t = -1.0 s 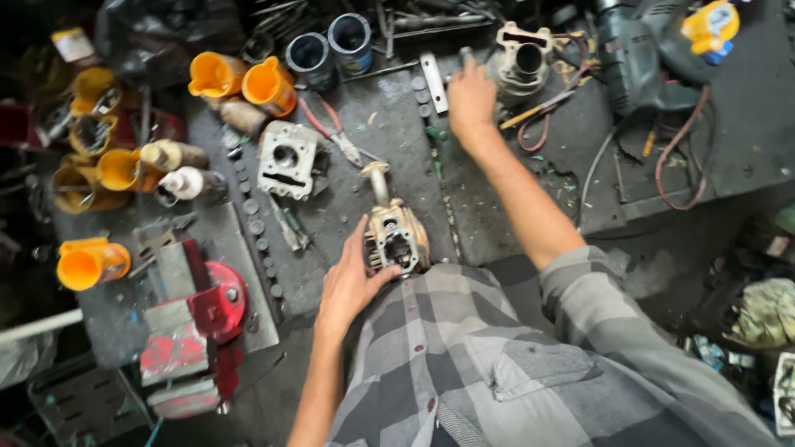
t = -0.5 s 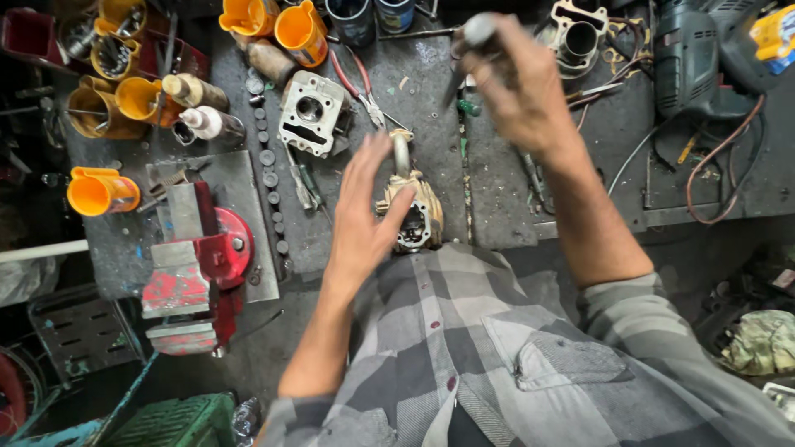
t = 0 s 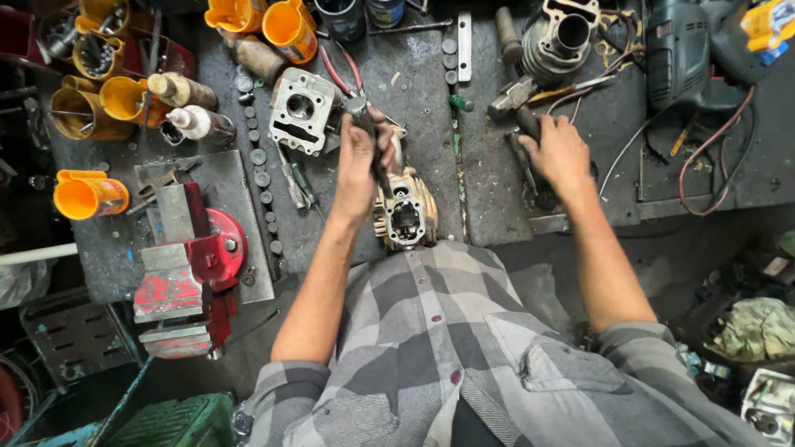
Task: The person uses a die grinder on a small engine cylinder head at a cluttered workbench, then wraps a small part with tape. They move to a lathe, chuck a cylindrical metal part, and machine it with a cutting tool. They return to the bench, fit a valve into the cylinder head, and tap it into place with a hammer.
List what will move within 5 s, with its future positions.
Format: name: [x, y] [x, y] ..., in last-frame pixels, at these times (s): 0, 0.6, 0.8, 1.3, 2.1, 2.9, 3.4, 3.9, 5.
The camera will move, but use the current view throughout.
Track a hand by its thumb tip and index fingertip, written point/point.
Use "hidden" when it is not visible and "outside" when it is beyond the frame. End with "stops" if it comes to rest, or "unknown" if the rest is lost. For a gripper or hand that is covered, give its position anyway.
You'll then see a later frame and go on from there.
steel punch rod: [370, 147] [400, 157] [399, 158] [398, 157] [402, 159] [402, 163] stops
heavy hammer with dark handle: [532, 129] [534, 146] [536, 152] [525, 184] [512, 190] [490, 183] [479, 169] [475, 175] [475, 177]
left hand: [355, 127]/[381, 119] [395, 144]/[417, 141] [393, 150]/[415, 144] [397, 151]/[414, 145] [400, 154]/[417, 154] [404, 171]/[414, 154] [404, 171]/[414, 156] [405, 172]/[416, 157] [406, 175]/[404, 164]
right hand: [522, 141]/[545, 121] [536, 137]/[530, 135] [544, 146]/[524, 142] [534, 198]/[501, 183] [508, 199]/[490, 184] [459, 147]/[453, 160] [432, 129]/[431, 147] [434, 135]/[438, 157] [438, 139]/[441, 163]

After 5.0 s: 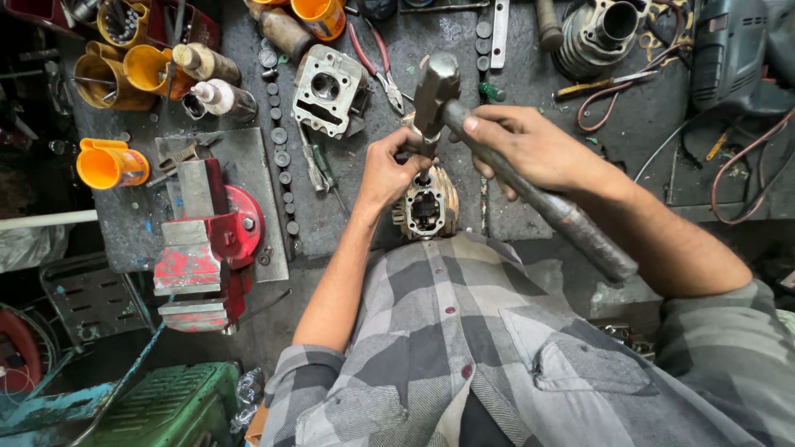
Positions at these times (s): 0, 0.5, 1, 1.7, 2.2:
heavy hammer with dark handle: [503, 166] [504, 171] [540, 134] [557, 123] [522, 175]
right hand: [468, 124]/[468, 150] [473, 132]/[469, 149] [522, 89]/[495, 103] [549, 75]/[509, 86] [483, 127]/[474, 147]

